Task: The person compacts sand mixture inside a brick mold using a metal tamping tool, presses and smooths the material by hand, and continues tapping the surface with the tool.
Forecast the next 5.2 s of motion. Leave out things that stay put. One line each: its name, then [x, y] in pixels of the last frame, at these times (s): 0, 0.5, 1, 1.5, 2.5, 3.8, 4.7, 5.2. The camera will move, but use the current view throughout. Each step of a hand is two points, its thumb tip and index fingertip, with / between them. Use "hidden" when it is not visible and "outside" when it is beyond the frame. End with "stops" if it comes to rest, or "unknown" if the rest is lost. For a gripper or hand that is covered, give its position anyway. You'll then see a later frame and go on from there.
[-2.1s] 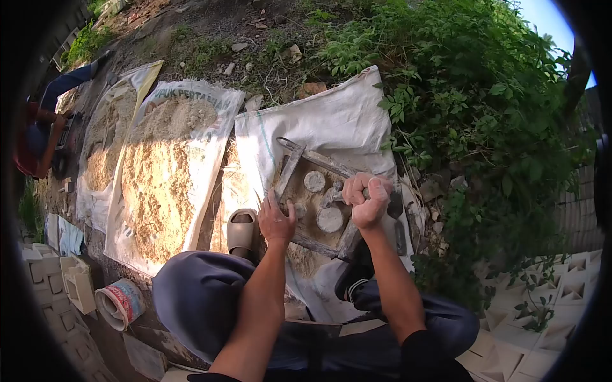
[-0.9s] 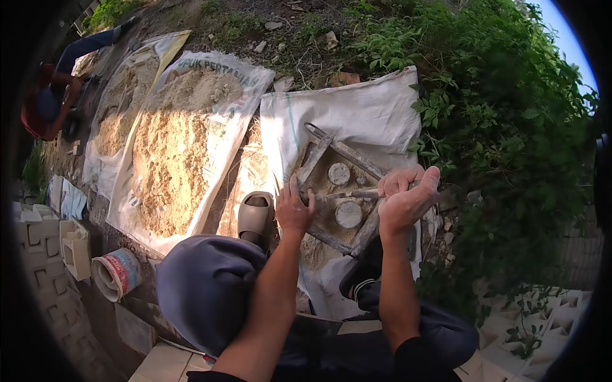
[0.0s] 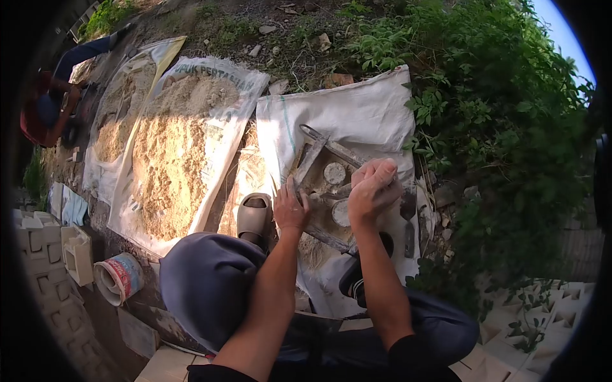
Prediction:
metal tamping tool: [352, 191] [352, 181] [368, 197] [345, 206] [352, 207] [351, 186] [355, 176] [371, 179]
right hand: [390, 159]/[368, 178] [346, 159]/[347, 182] [382, 173]/[371, 203] [339, 186]/[337, 200] [348, 193]/[346, 211] [355, 164]/[355, 187] [351, 150]/[349, 174] [358, 157]/[359, 177]

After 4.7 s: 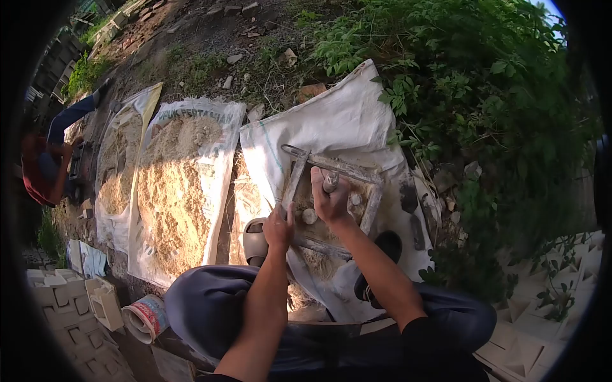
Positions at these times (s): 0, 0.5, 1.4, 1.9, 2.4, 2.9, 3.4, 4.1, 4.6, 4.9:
metal tamping tool: [329, 189] [344, 188] [337, 206] [331, 206] [325, 202] [338, 191] [330, 207] [339, 201] [332, 207] [339, 214]
right hand: [318, 165]/[324, 188] [325, 171]/[332, 189] [337, 178]/[343, 202] [324, 186]/[330, 204] [316, 182]/[320, 201] [335, 164]/[335, 189] [316, 190]/[322, 204] [331, 178]/[334, 201] [333, 178]/[329, 199] [345, 190]/[337, 202]

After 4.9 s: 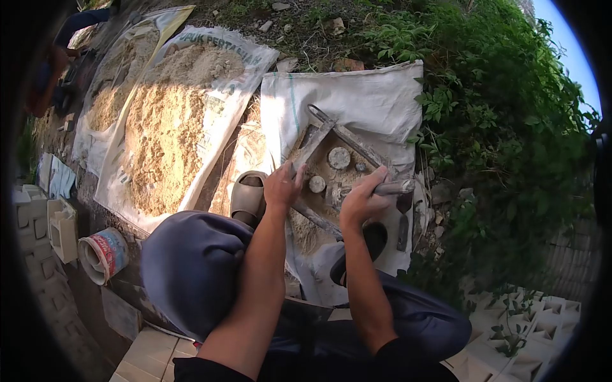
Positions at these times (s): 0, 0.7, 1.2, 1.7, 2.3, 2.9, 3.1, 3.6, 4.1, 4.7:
metal tamping tool: [365, 191] [366, 190] [356, 203] [351, 212] [379, 209] [366, 198] [369, 197] [363, 150] [366, 155] [348, 164]
left hand: [304, 169]/[290, 165] [303, 167]/[289, 165] [304, 167]/[290, 164] [303, 167]/[290, 167] [303, 167]/[290, 168] [304, 166]/[291, 167] [302, 168]/[290, 167] [292, 164]/[290, 166] stops
right hand: [381, 169]/[366, 179] [375, 170]/[376, 196] [367, 177]/[356, 202] [358, 195]/[348, 214] [392, 186]/[379, 208] [370, 173]/[360, 194] [372, 176]/[365, 198] [346, 129]/[348, 155] [375, 128]/[364, 148] [362, 139]/[348, 164]

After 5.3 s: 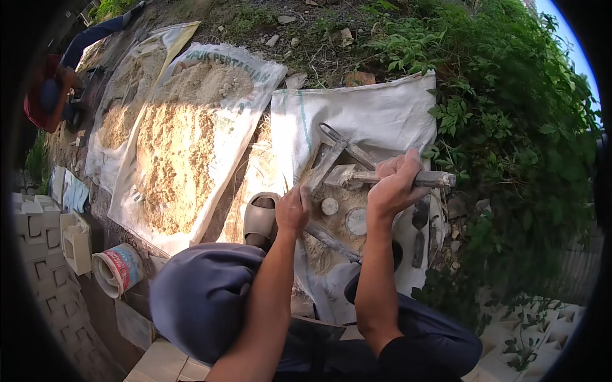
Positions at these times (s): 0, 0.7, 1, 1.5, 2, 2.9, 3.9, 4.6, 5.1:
metal tamping tool: [384, 178] [394, 161] [377, 159] [389, 170] [393, 178] [388, 156] [358, 182] [341, 208] [327, 218]
left hand: [304, 188]/[302, 192] [305, 188]/[303, 191] [306, 190]/[304, 193] [305, 189]/[303, 191] [305, 190]/[303, 191] [305, 190]/[303, 190] [299, 187]/[300, 187] [278, 186]/[287, 185] [284, 190]/[291, 184]
right hand: [413, 148]/[397, 172] [412, 132]/[393, 146] [393, 138]/[377, 153] [413, 144]/[397, 167] [418, 156]/[403, 179] [401, 129]/[386, 151] [367, 154]/[354, 177] [348, 179]/[336, 200] [336, 190]/[322, 212]

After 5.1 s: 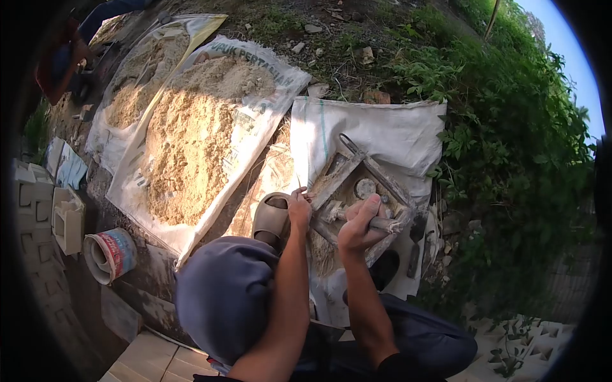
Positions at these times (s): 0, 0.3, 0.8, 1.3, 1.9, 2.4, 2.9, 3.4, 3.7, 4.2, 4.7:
metal tamping tool: [360, 218] [354, 218] [374, 220] [380, 219] [366, 220] [368, 222] [382, 215] [380, 205] [395, 200] [389, 204] [424, 218]
left hand: [299, 192]/[305, 188] [299, 193]/[304, 187] [300, 194]/[303, 187] [299, 194]/[301, 186] [299, 196]/[300, 187] [299, 195]/[300, 187] [299, 196]/[300, 186] [298, 197]/[300, 187] [298, 195]/[298, 187] [299, 195]/[299, 185] [332, 184]/[328, 177]
right hand: [371, 194]/[355, 213] [365, 197]/[350, 217] [395, 196]/[374, 217] [402, 194]/[382, 212] [384, 199]/[365, 214] [383, 198]/[365, 218] [405, 194]/[385, 213] [399, 185]/[381, 200] [413, 179]/[395, 201] [405, 183]/[389, 201] [430, 185]/[421, 209]

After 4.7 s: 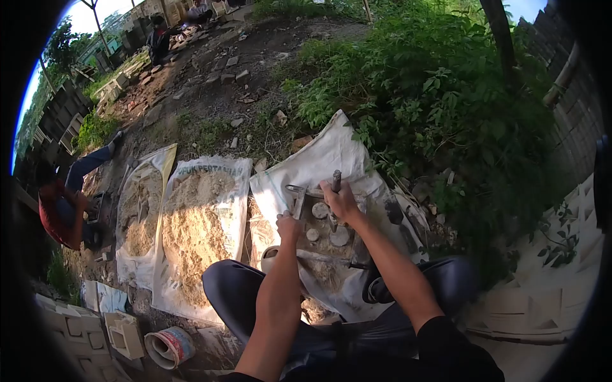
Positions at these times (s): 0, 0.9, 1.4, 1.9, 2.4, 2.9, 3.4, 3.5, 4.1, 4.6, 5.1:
metal tamping tool: [335, 202] [357, 217] [354, 189] [359, 183] [357, 197] [347, 210] [362, 211] [359, 210] [348, 167] [335, 170] [323, 168]
left hand: [290, 220]/[286, 217] [367, 205]/[365, 194] [357, 172]/[350, 164] [369, 168]/[366, 160] [367, 182]/[367, 172] [350, 191]/[351, 189] [330, 227]/[319, 207] [328, 234]/[319, 211] [324, 232]/[321, 209] stops
right hand: [322, 180]/[329, 198] [352, 216]/[360, 206] [349, 184]/[348, 176] [360, 185]/[358, 178] [361, 189]/[363, 182] [351, 193]/[343, 192] [376, 181]/[364, 201] [371, 182]/[361, 201] [375, 160]/[363, 177] [349, 162]/[343, 177] [335, 158]/[331, 173]

